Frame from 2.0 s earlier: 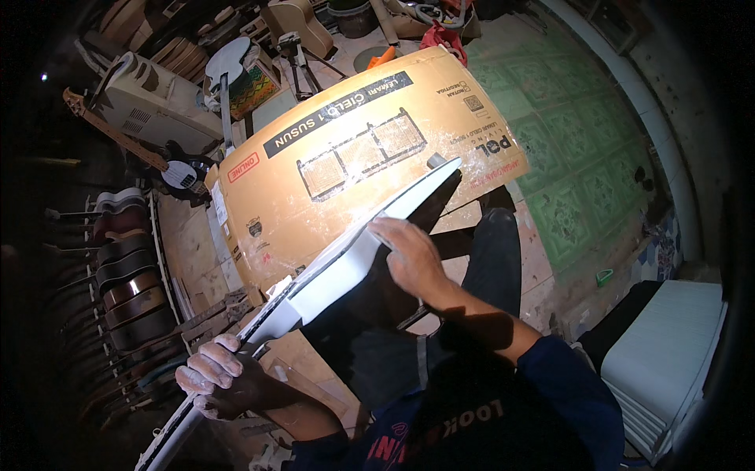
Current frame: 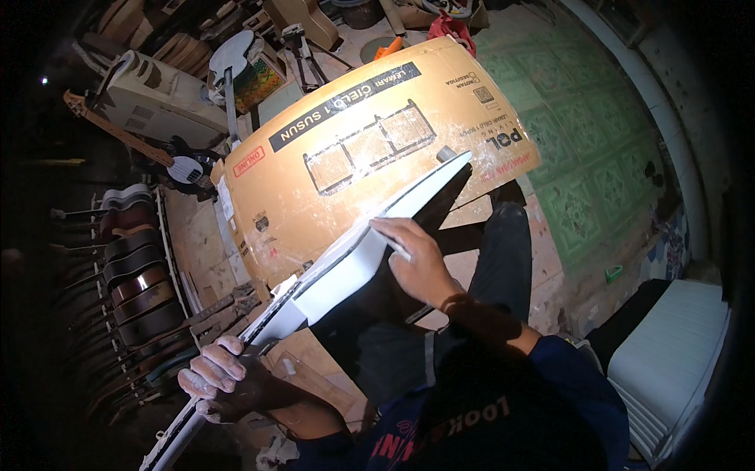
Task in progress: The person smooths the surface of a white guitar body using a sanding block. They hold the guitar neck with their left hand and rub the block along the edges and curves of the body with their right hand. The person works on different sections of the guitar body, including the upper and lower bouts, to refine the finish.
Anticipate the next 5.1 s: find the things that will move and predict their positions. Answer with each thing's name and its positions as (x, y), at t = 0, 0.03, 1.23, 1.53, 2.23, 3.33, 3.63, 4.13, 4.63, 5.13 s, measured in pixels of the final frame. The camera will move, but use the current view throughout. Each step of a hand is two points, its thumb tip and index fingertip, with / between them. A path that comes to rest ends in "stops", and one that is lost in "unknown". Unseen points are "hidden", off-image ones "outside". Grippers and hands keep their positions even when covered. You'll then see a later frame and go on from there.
white guitar: (330, 280) (329, 281) (323, 283) (324, 284) (323, 281) (324, 278) (318, 276) (329, 278) (320, 296) (314, 301)
small sanding block: (393, 244) (392, 248) (393, 270) (395, 277) (399, 257) (428, 198) (416, 206) (391, 226) (382, 252) (374, 246)
left hand: (205, 414)/(208, 392) (206, 414)/(209, 393) (227, 430)/(229, 412) (231, 427)/(230, 409) (230, 427)/(229, 409) (215, 420)/(217, 401) (208, 415)/(214, 397) (206, 407)/(211, 390) (237, 406)/(229, 393) (242, 403)/(233, 391)
right hand: (400, 256)/(375, 226) (400, 258)/(375, 228) (394, 276)/(374, 250) (400, 279)/(375, 252) (406, 272)/(376, 240) (438, 214)/(421, 192) (439, 214)/(422, 192) (414, 244)/(395, 215) (402, 283)/(369, 256) (394, 289)/(359, 271)

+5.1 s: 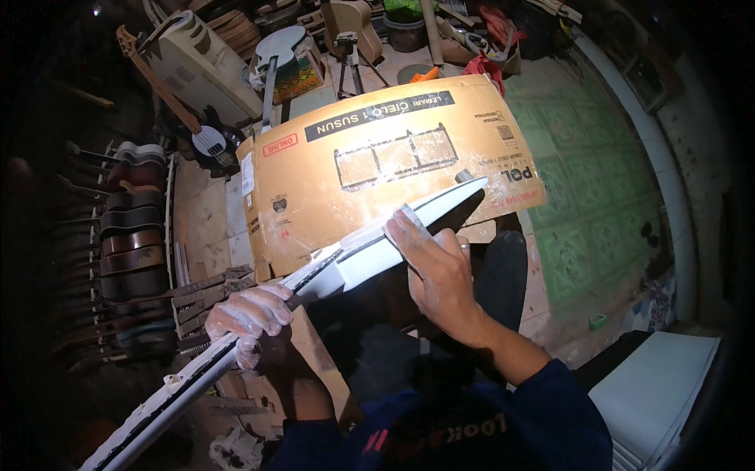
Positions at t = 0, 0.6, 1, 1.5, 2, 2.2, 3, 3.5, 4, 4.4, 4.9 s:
white guitar: (353, 256) (347, 254) (349, 255) (346, 257) (342, 254) (340, 258) (328, 262) (337, 256) stops
small sanding block: (409, 224) (400, 238) (390, 256) (390, 262) (382, 263) (375, 253) (362, 256) (372, 268) stops
right hand: (417, 267)/(393, 241) (414, 270)/(385, 246) (412, 278)/(382, 255) (407, 281)/(376, 260) (400, 290)/(368, 262) (391, 292)/(361, 259) (378, 299)/(346, 262) (384, 295)/(359, 257) stops

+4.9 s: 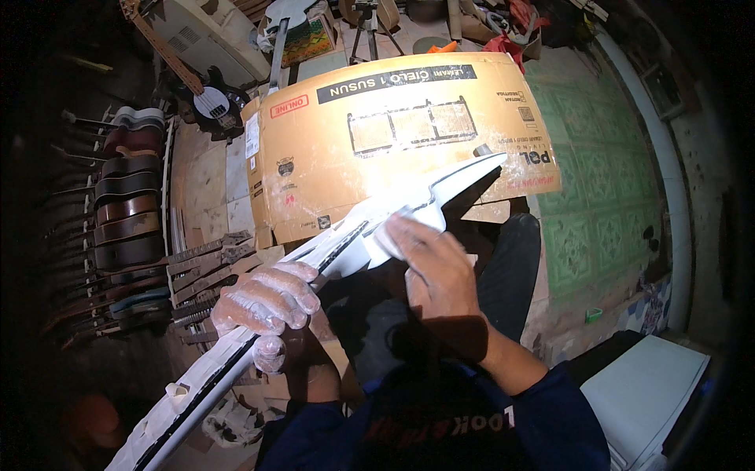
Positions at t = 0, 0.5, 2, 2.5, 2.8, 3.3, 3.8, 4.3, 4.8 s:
white guitar: (366, 230) (368, 226) (378, 228) (381, 227) (384, 226) (381, 224) (386, 218) (385, 215) (369, 206)
small sanding block: (392, 240) (401, 228) (399, 255) (415, 236) (421, 239) (424, 221) (432, 199) (492, 168) (491, 165)
left hand: (252, 341)/(250, 325) (246, 342)/(246, 326) (243, 345)/(248, 330) (243, 337)/(249, 321) (245, 338)/(251, 322) (235, 335)/(243, 318) (226, 333)/(238, 313) (204, 318)/(223, 306) (182, 295)/(195, 276)
right hand: (407, 270)/(385, 229) (422, 269)/(399, 224) (414, 276)/(395, 242) (429, 262)/(414, 225) (434, 266)/(418, 227) (431, 256)/(416, 213) (446, 230)/(435, 189) (485, 189)/(481, 164) (491, 182)/(486, 159)

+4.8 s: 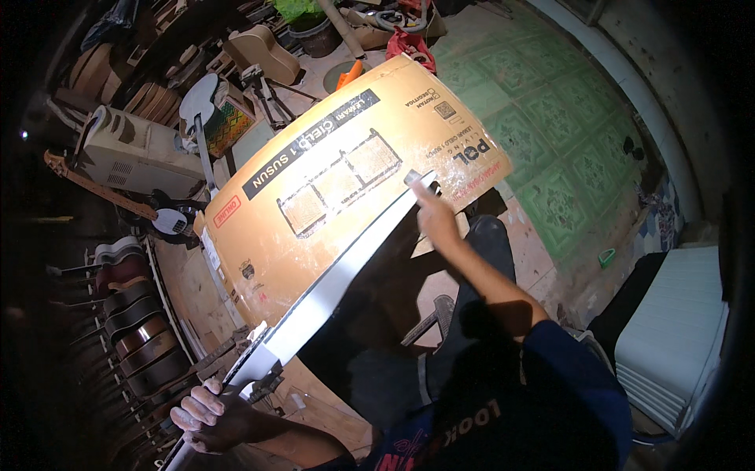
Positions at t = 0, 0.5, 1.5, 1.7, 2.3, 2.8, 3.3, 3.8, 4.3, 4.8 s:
white guitar: (294, 321) (284, 323) (282, 323) (282, 321) (284, 318) (285, 320) (286, 314) (281, 313) (284, 317) (285, 321)
small sanding block: (421, 191) (395, 210) (421, 188) (430, 182) (427, 187) (357, 252) (415, 198) (416, 190) (343, 262) (339, 271)
left hand: (189, 442)/(193, 425) (170, 428)/(184, 422) (163, 428)/(177, 418) (162, 426)/(176, 417) (165, 428)/(177, 418) (169, 427)/(182, 418) (166, 420)/(178, 411) (158, 409)/(171, 401) (170, 421)/(182, 411) (175, 421)/(185, 412)
right hand: (428, 208)/(413, 187) (412, 221)/(394, 201) (434, 201)/(420, 180) (439, 194)/(428, 174) (428, 208)/(416, 186) (382, 259)/(360, 240) (419, 216)/(402, 198) (418, 209)/(402, 190) (361, 278)/(332, 255) (360, 283)/(333, 257)

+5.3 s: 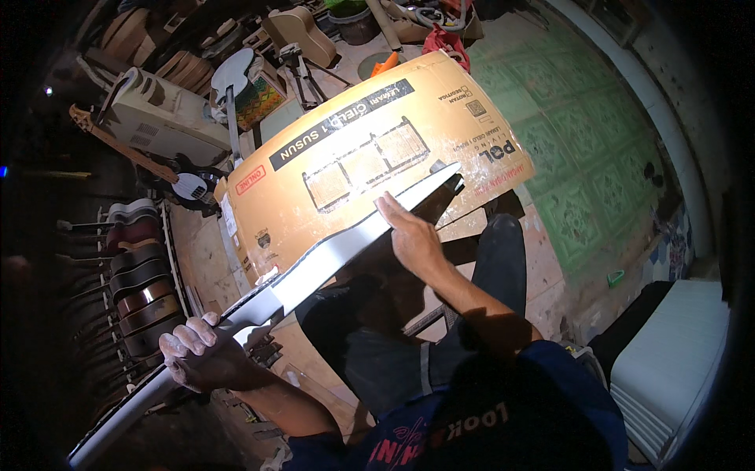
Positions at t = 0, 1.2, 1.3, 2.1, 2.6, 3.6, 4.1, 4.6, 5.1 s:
white guitar: (303, 277) (297, 273) (298, 273) (294, 271) (296, 276) (280, 265) (280, 272) (281, 274) (310, 294)
small sanding block: (387, 208) (421, 218) (411, 227) (392, 239) (390, 251) (412, 262) (414, 262) (408, 258) (381, 243)
left hand: (167, 366)/(181, 357) (160, 354)/(174, 349) (160, 356)/(175, 351) (160, 346)/(176, 338) (167, 354)/(181, 345) (148, 330)/(158, 318) (154, 338)/(163, 321) (156, 344)/(166, 333) (192, 395)/(198, 379)
right hand: (397, 232)/(378, 206) (419, 222)/(418, 179) (411, 231)/(406, 185) (396, 240)/(382, 196) (396, 253)/(379, 211) (423, 265)/(411, 259) (425, 267)/(415, 259) (423, 267)/(400, 251) (393, 263)/(370, 239)

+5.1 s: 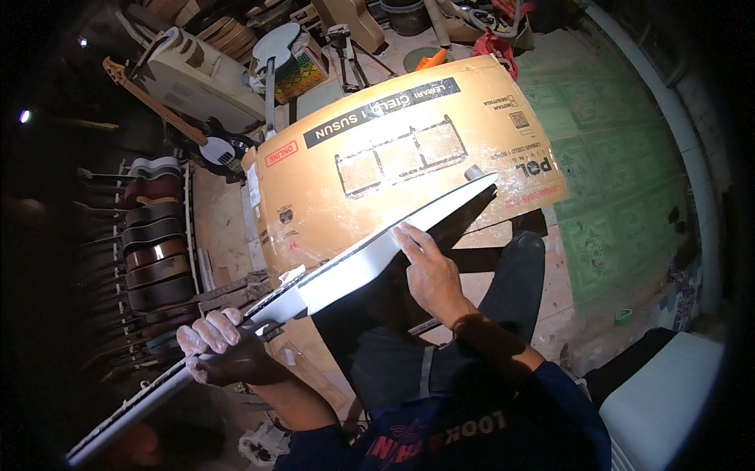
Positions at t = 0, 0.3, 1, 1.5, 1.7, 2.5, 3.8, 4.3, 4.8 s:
white guitar: (328, 279) (331, 282) (330, 280) (332, 280) (333, 280) (333, 274) (318, 303) (305, 313) (309, 306)
small sanding block: (407, 239) (407, 238) (429, 226) (454, 209) (436, 228) (495, 189) (407, 256) (346, 328) (334, 323)
left hand: (189, 364)/(198, 348) (202, 381)/(210, 362) (214, 391)/(216, 368) (213, 391)/(214, 367) (215, 390)/(214, 368) (210, 385)/(212, 360) (228, 371)/(224, 355) (236, 377)/(239, 362) (222, 379)/(228, 359)
right hand: (415, 261)/(397, 233) (426, 257)/(407, 230) (441, 248)/(421, 221) (468, 226)/(452, 198) (453, 245)/(433, 219) (502, 199)/(495, 177) (416, 283)/(393, 239) (362, 347)/(323, 317) (344, 355)/(325, 299)

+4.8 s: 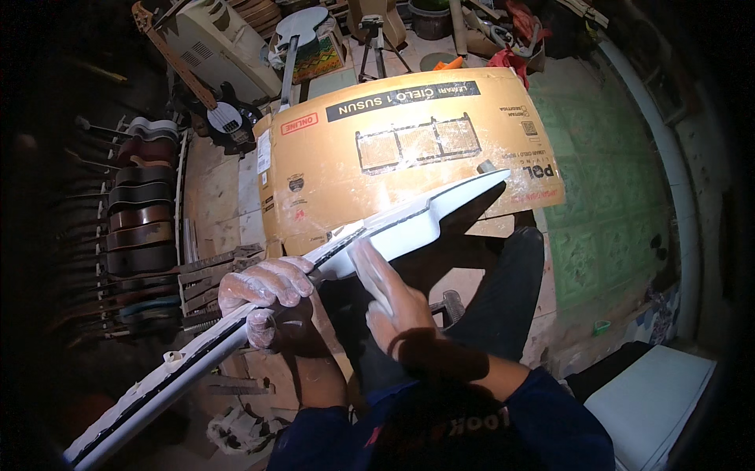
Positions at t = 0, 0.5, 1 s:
small sanding block: (372, 274) (364, 254) (382, 248)
left hand: (252, 321)/(261, 298) (246, 317)/(258, 296) (229, 292)/(247, 279)
right hand: (375, 312)/(367, 246) (376, 302)/(367, 229) (403, 269)/(398, 213)

